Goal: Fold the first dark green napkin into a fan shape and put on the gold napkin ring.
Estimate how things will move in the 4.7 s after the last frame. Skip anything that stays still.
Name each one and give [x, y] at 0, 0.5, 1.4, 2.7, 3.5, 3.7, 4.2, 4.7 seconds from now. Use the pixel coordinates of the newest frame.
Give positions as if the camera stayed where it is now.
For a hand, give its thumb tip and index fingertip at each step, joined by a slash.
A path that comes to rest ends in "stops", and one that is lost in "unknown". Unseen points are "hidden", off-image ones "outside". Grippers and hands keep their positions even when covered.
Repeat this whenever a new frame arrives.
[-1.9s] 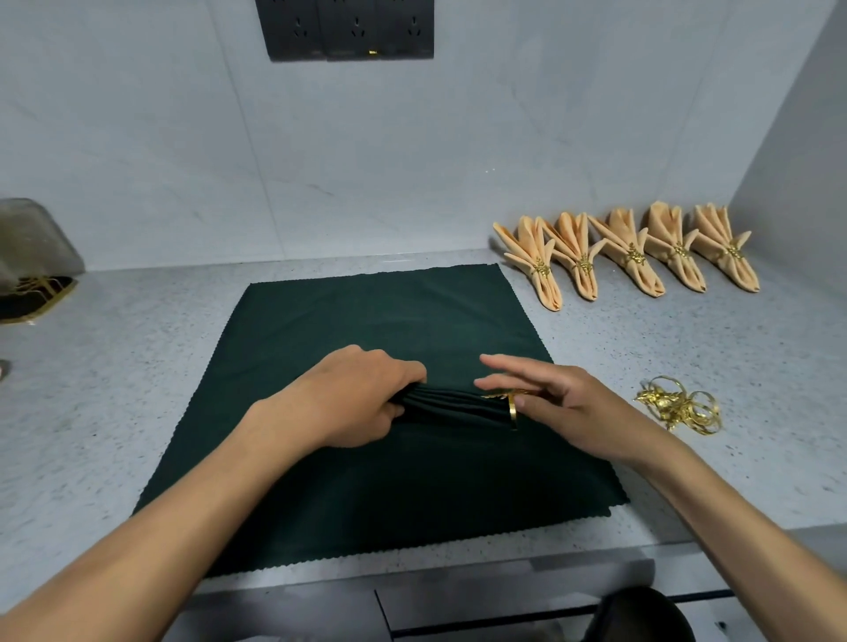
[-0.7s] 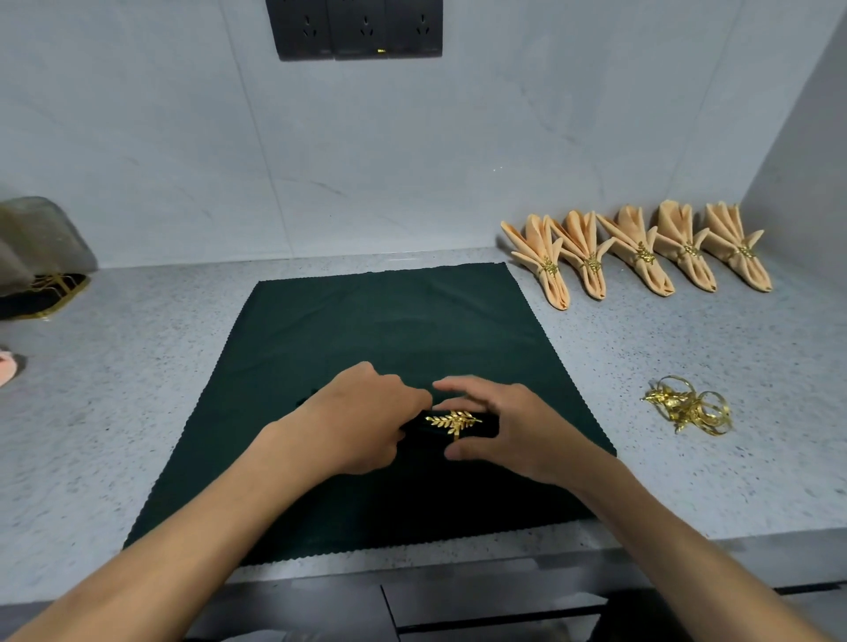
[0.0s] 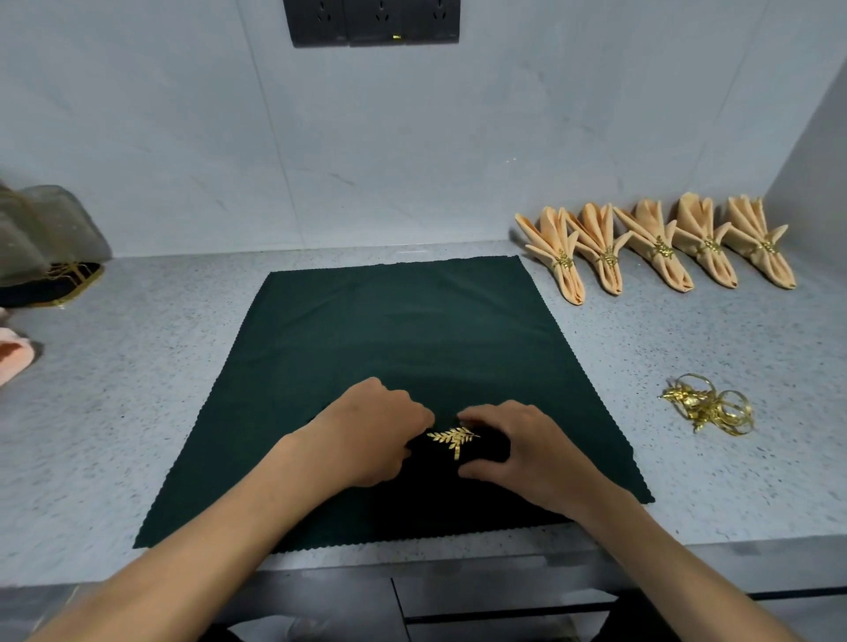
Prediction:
dark green napkin: [426, 445] [443, 445] [449, 386] [434, 401] [436, 406] [435, 408] [427, 394] [574, 344]
gold leaf napkin ring: [454, 438] [465, 445] [452, 415] [435, 434] [435, 434] [435, 434] [429, 419] [582, 365]
left hand: [417, 434]/[419, 425] [467, 448]/[457, 431] [436, 415]/[428, 358] [416, 462]/[401, 419] [404, 355]/[422, 324] [376, 364]/[384, 357] [398, 445]/[390, 445] [424, 438]/[422, 437]
right hand: [458, 468]/[451, 418] [474, 462]/[486, 450] [467, 411]/[474, 422] [464, 456]/[476, 432] [463, 349]/[452, 325] [491, 359]/[495, 359] [413, 423]/[471, 445] [585, 368]/[607, 388]

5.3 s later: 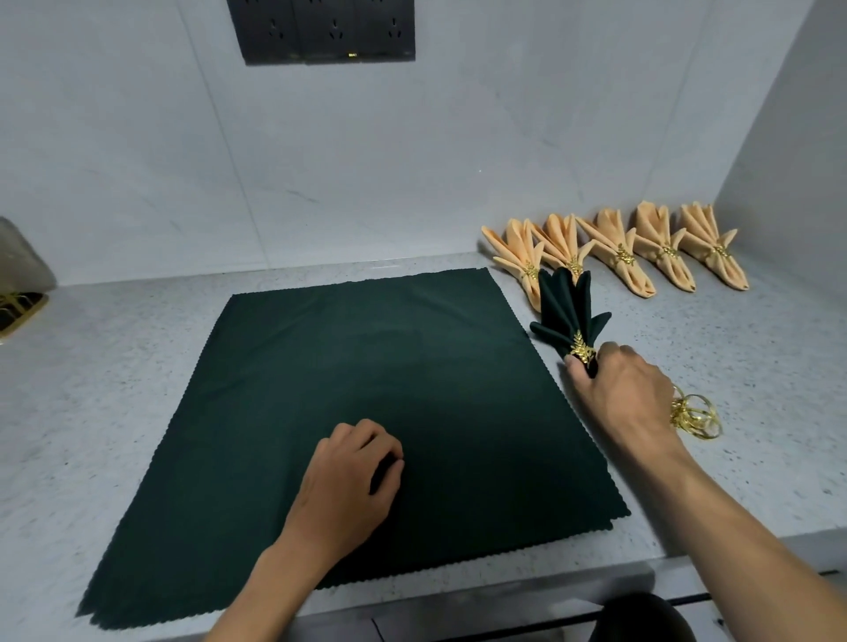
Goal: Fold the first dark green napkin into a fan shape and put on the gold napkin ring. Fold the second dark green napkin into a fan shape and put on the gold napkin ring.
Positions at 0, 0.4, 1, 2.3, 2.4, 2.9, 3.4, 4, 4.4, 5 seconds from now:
dark green napkin: [364, 394] [364, 394] [364, 394] [362, 397] [361, 398] [369, 427] [368, 451] [362, 439] [355, 441] [357, 445]
left hand: [398, 461]/[397, 461] [379, 571]/[390, 528] [355, 532]/[367, 531] [272, 511]/[297, 482] [257, 504]/[277, 493] [257, 459]/[273, 418] [199, 417]/[207, 420] [199, 398]/[209, 391] [267, 475]/[269, 455] [307, 530]/[299, 503]
right hand: [574, 355]/[607, 369] [460, 558]/[448, 500] [459, 541]/[457, 513] [466, 479]/[435, 443] [471, 462]/[458, 453] [476, 431]/[454, 389] [493, 372]/[484, 369] [482, 345]/[475, 344] [455, 385]/[452, 374] [353, 509]/[367, 488]

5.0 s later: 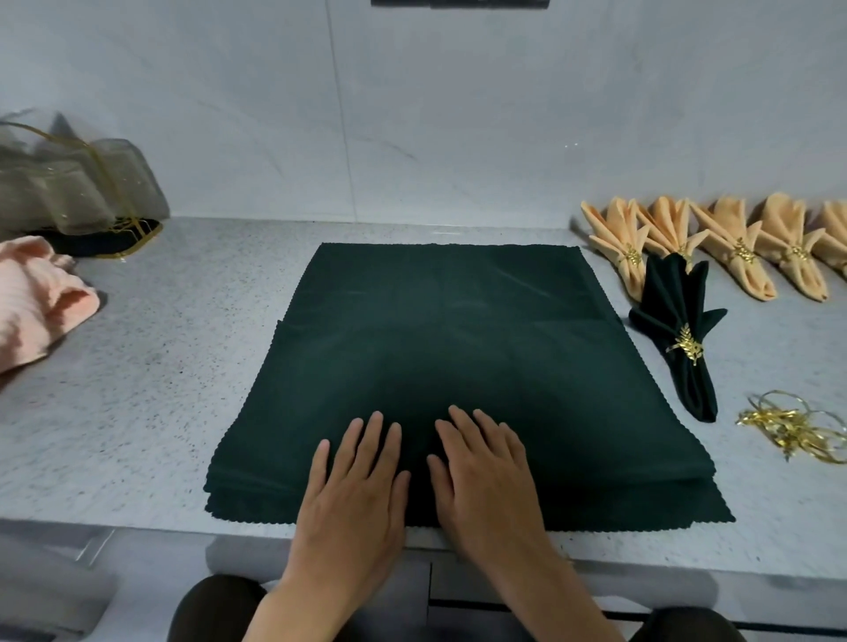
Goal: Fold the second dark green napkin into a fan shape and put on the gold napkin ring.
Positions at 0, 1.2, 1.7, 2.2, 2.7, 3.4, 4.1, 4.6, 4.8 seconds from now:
dark green napkin: [453, 394] [453, 394] [462, 396] [447, 421] [440, 415] [443, 408] [442, 412] [454, 401] [453, 402]
left hand: [394, 470]/[381, 444] [311, 390]/[305, 368] [299, 339]/[273, 333] [366, 471]/[364, 446] [220, 501]/[231, 484] [240, 476]/[237, 449] [402, 447]/[376, 403] [416, 458]/[383, 382] [418, 457]/[385, 383]
right hand: [438, 459]/[446, 444] [375, 449]/[385, 422] [368, 453]/[367, 408] [434, 415]/[438, 394] [429, 445]/[430, 446] [424, 460]/[427, 462] [413, 341]/[434, 313] [565, 339]/[560, 313] [577, 332]/[576, 318]

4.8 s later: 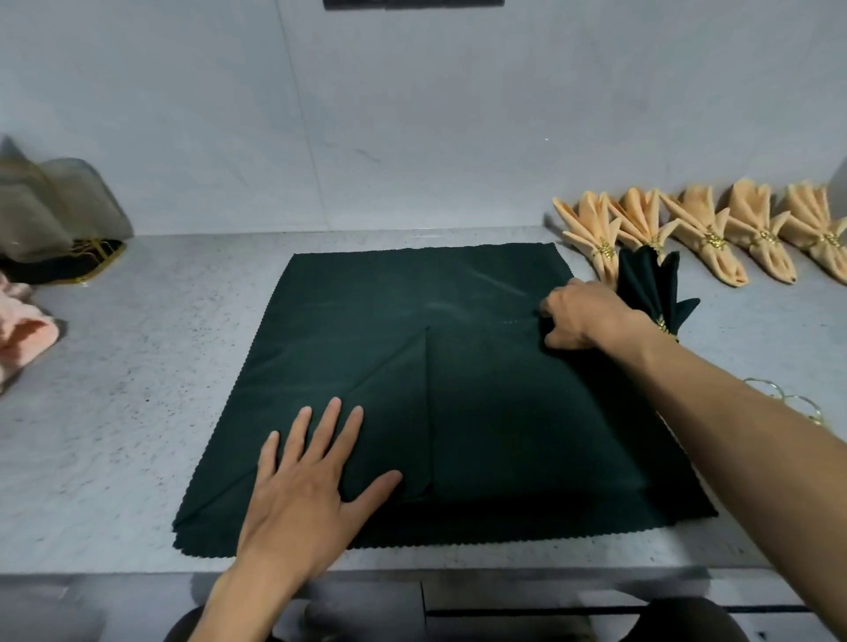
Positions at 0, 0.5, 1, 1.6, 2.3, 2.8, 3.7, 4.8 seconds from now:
dark green napkin: [433, 410] [433, 419] [428, 429] [426, 422] [438, 428] [439, 433] [435, 418] [435, 411]
left hand: [394, 474]/[358, 398] [392, 472]/[356, 398] [397, 472]/[381, 419] [441, 504]/[453, 476] [432, 510]/[455, 474] [473, 514]/[483, 492] [294, 468]/[347, 454] [361, 391]/[358, 381]
right hand: [553, 330]/[552, 316] [461, 418]/[464, 415] [448, 481]/[441, 441] [483, 457]/[447, 438] [568, 444]/[584, 421] [487, 433]/[483, 429] [439, 467]/[438, 472] [439, 439]/[452, 452]

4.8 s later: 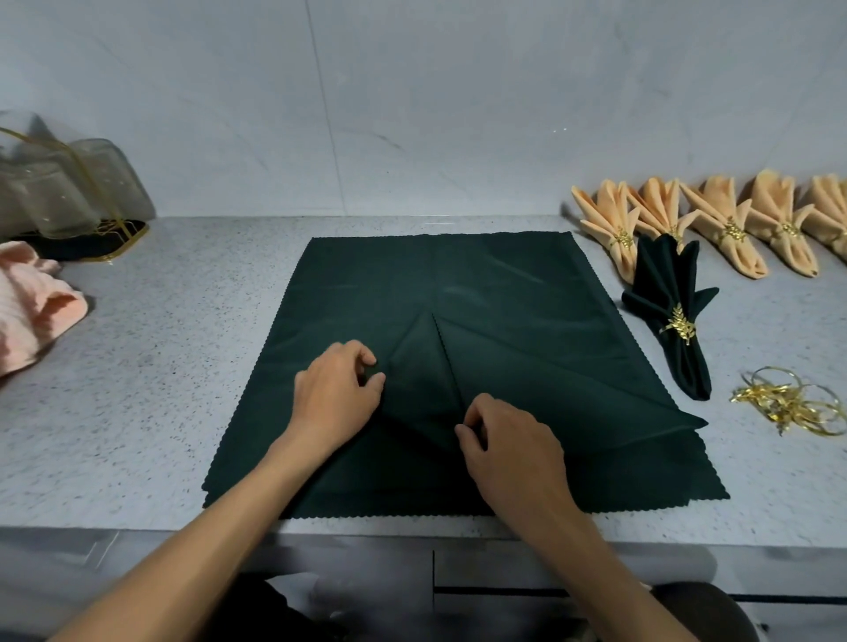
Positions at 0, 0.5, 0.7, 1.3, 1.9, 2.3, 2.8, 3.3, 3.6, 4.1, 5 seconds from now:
dark green napkin: [454, 390] [457, 392] [458, 387] [451, 399] [454, 388] [438, 382] [437, 383] [482, 411] [488, 405] [488, 405] [493, 415]
left hand: [381, 369]/[378, 360] [439, 341]/[431, 311] [449, 421]/[456, 402] [444, 476]/[459, 468] [452, 461]/[437, 470] [425, 445]/[430, 445] [374, 364]/[375, 348] [449, 445]/[444, 413] [483, 399]/[479, 364] [470, 379]/[469, 341] [448, 473]/[472, 449]
right hand: [458, 417]/[471, 429] [459, 425]/[473, 444] [463, 421]/[469, 431] [597, 435]/[615, 422] [497, 331]/[503, 339] [484, 333]/[492, 345] [502, 339]/[504, 336] [513, 386]/[518, 367] [497, 411]/[513, 396] [496, 376]/[513, 337] [546, 455]/[531, 445]

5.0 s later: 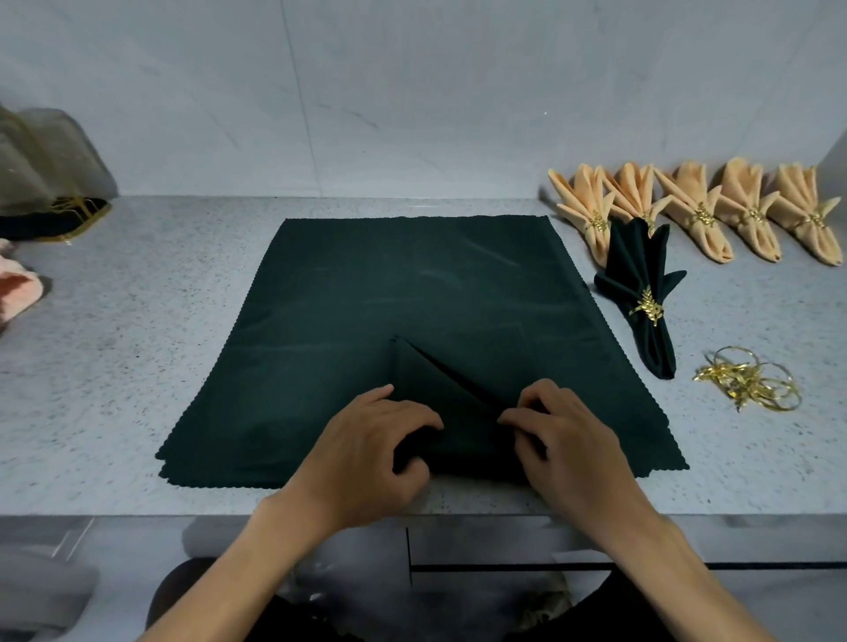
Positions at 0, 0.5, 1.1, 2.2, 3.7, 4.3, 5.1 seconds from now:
dark green napkin: [463, 394] [464, 398] [473, 393] [507, 409] [494, 413] [488, 401] [447, 401]
left hand: [418, 451]/[442, 427] [441, 386]/[430, 382] [446, 397]/[439, 412] [477, 408]/[472, 368] [488, 415]/[487, 402] [447, 402]/[456, 390] [425, 407]/[441, 397]
right hand: [516, 433]/[501, 423] [509, 420]/[506, 417] [516, 432]/[522, 434] [567, 475]/[522, 448] [504, 454]/[509, 431] [536, 405]/[533, 397] [448, 397]/[454, 396]

